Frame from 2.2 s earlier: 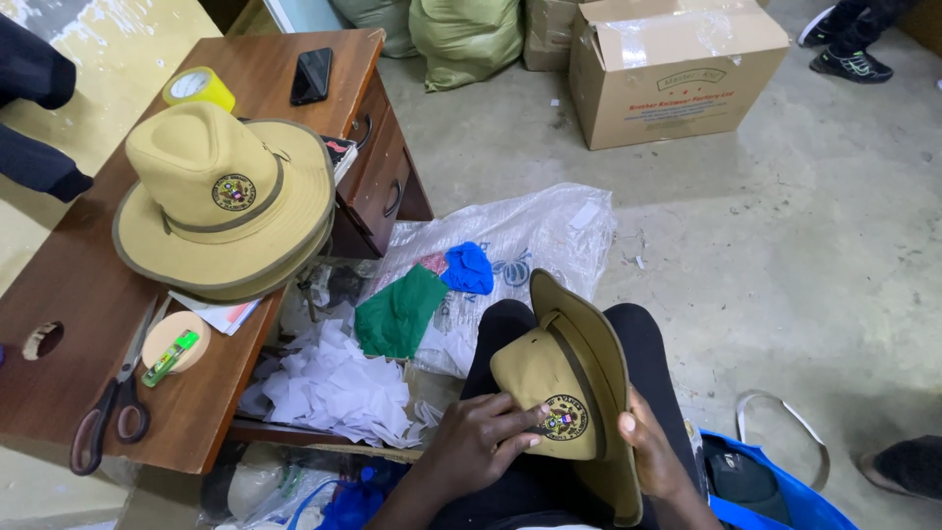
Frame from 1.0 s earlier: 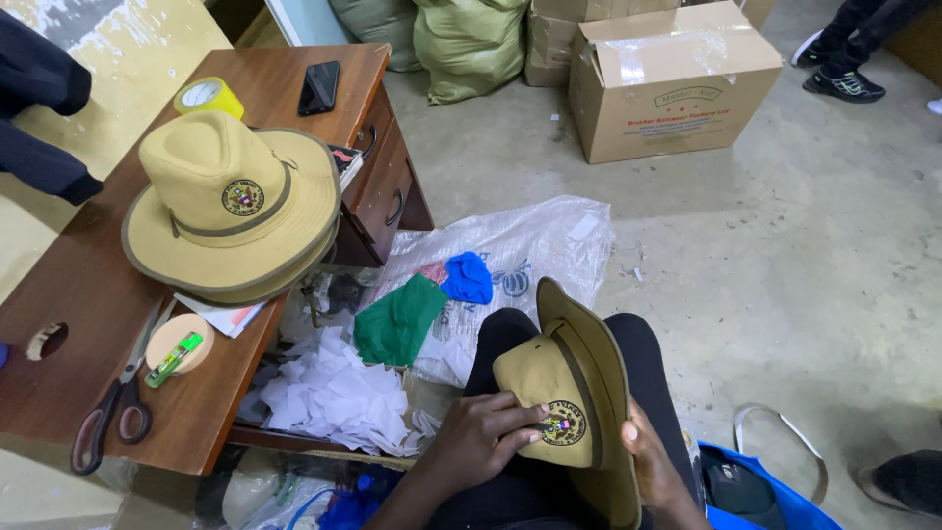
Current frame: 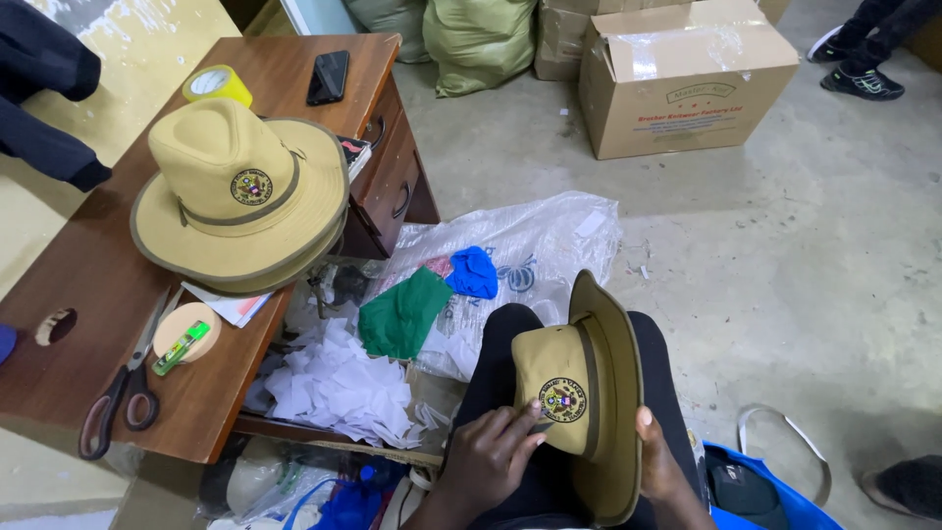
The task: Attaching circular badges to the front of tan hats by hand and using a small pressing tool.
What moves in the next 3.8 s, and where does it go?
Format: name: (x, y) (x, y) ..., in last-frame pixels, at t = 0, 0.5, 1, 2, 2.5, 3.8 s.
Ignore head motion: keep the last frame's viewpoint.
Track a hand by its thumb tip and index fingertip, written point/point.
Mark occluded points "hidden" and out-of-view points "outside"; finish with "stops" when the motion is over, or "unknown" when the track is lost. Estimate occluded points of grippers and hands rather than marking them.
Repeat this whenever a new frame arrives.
right hand: (647, 412)/(597, 398) (650, 414)/(600, 408) (651, 411)/(605, 388) (653, 409)/(608, 401) (645, 418)/(606, 405) (608, 434)/(613, 379)

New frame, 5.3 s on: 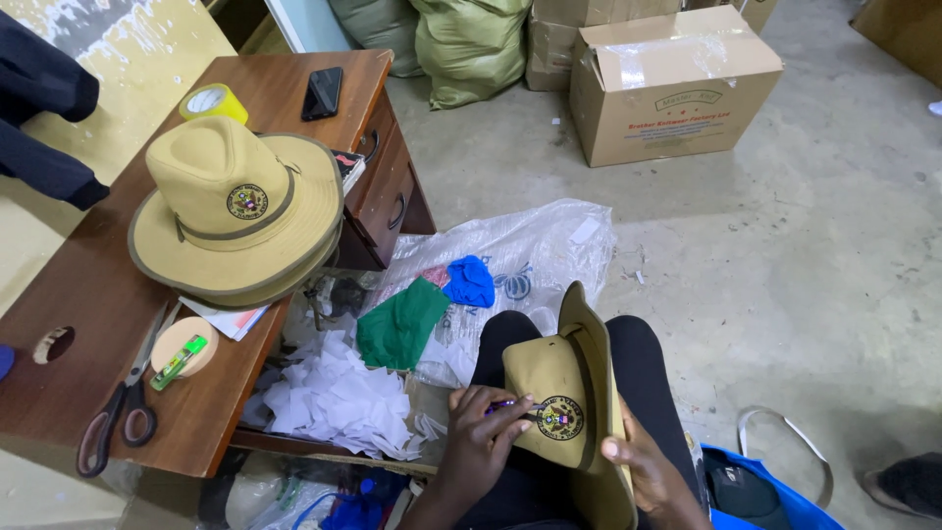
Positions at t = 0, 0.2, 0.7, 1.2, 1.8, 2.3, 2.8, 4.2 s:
small purple hand tool: (511, 406) (509, 411) (506, 410) (512, 411) (515, 411) (514, 412) (516, 412) (530, 427)
left hand: (527, 425)/(532, 400) (526, 426)/(530, 403) (525, 425)/(527, 396) (526, 427)/(533, 402) (536, 424)/(535, 397) (532, 413)/(536, 397) (533, 414)/(536, 393) (553, 437)/(552, 409)
right hand: (604, 449)/(595, 386) (602, 451)/(599, 388) (605, 435)/(601, 377) (621, 414)/(594, 371) (624, 415)/(606, 374) (624, 417)/(604, 372) (626, 414)/(601, 371) (620, 421)/(602, 374)

